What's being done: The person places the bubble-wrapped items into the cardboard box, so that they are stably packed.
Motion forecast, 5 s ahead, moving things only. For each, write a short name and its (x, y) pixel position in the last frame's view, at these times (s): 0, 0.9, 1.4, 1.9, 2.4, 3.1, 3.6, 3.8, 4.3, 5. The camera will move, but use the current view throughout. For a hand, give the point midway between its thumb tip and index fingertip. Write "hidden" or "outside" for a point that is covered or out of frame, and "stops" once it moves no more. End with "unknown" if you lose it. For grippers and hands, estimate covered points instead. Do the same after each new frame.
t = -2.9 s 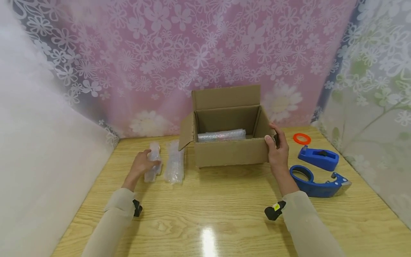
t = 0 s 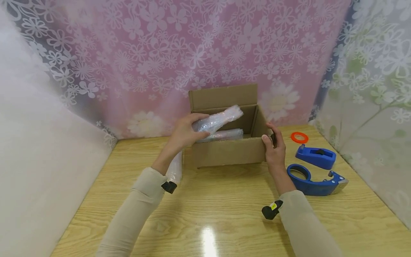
small bubble-wrapped item: (217, 121) (232, 127) (233, 130) (234, 137) stops
left hand: (214, 125) (227, 129) (227, 131) (227, 132) (226, 127) (181, 126) (173, 150) (175, 156) (179, 157) (176, 159)

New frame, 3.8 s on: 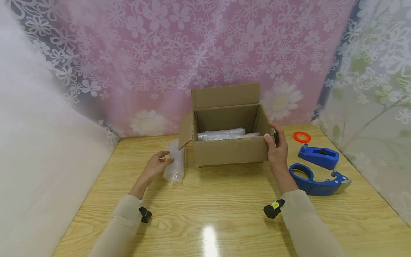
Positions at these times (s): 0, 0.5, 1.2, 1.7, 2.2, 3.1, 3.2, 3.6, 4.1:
wide bubble-wrapped item: (175, 161) (176, 161) (174, 161) (164, 154) (157, 139) (183, 114) (187, 113) (213, 118) (235, 123)
left hand: (177, 155) (181, 156) (178, 158) (166, 152) (156, 137) (178, 119) (182, 118) (206, 122) (226, 122)

